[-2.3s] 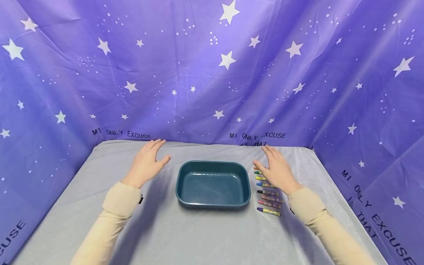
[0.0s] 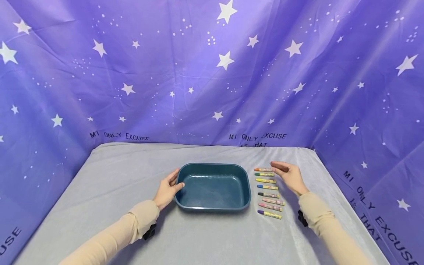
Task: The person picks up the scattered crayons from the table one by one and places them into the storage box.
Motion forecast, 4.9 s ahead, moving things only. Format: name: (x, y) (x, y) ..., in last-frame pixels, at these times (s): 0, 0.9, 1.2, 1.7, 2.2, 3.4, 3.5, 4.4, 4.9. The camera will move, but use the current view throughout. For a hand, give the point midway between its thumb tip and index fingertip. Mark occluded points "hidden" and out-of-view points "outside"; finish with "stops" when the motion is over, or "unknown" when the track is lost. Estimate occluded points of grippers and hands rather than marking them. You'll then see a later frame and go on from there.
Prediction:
orange crayon: (263, 169) (262, 170) (263, 169) (263, 166) (258, 161) (229, 169) (227, 168) (214, 172) (216, 173)
right hand: (275, 167) (267, 169) (268, 169) (269, 166) (264, 161) (234, 168) (233, 169) (219, 171) (220, 174)

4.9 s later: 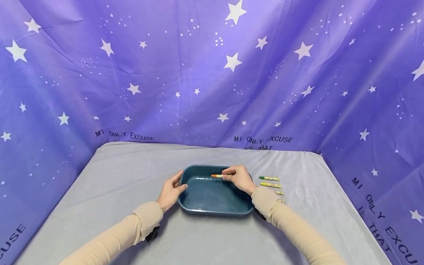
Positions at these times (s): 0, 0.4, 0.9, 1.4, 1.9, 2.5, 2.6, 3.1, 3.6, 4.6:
orange crayon: (221, 176) (221, 179) (223, 185) stops
right hand: (225, 176) (224, 180) (224, 178) (222, 176) (224, 175) (248, 168) (254, 166) (271, 166) (274, 172) (273, 177)

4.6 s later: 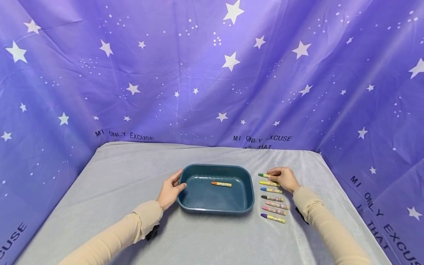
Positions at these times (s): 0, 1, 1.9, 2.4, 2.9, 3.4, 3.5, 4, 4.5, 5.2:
green crayon: (268, 176) (256, 163) (224, 171) (220, 174) (222, 176) stops
right hand: (272, 176) (261, 163) (228, 171) (223, 174) (225, 176) (224, 179) (224, 179) (223, 177) (223, 175) (238, 173)

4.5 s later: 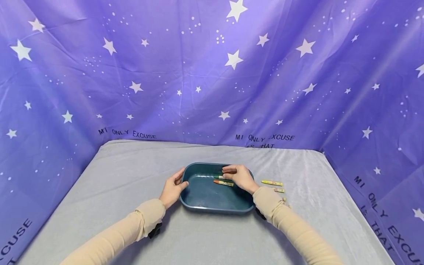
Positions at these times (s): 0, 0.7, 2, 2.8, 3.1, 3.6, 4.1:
yellow crayon: (272, 183) (272, 183) (272, 183) (272, 182) (271, 182) (271, 175) (264, 167)
right hand: (225, 174) (240, 172) (276, 175) (274, 183) (274, 181) (274, 174) (267, 166)

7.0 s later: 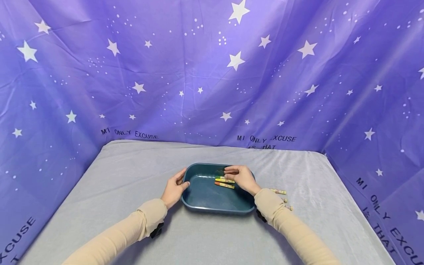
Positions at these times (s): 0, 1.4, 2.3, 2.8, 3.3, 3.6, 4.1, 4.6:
blue crayon: (278, 191) (278, 191) (278, 191) (274, 190) (275, 185) (272, 179) (259, 173) (240, 175)
right hand: (227, 175) (271, 175) (278, 189) (277, 190) (278, 185) (276, 179) (262, 173) (242, 174)

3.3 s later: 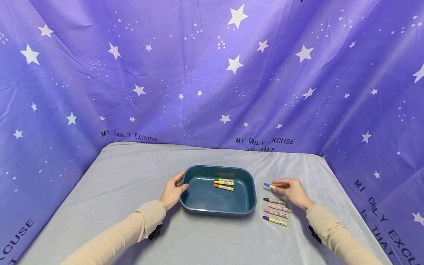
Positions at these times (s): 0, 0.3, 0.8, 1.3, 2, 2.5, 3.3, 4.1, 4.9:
blue crayon: (274, 187) (270, 181) (257, 175) (239, 176) (228, 179) (226, 183) stops
right hand: (276, 187) (274, 181) (260, 174) (241, 176) (230, 179) (226, 182) (225, 179) (242, 177) (273, 191)

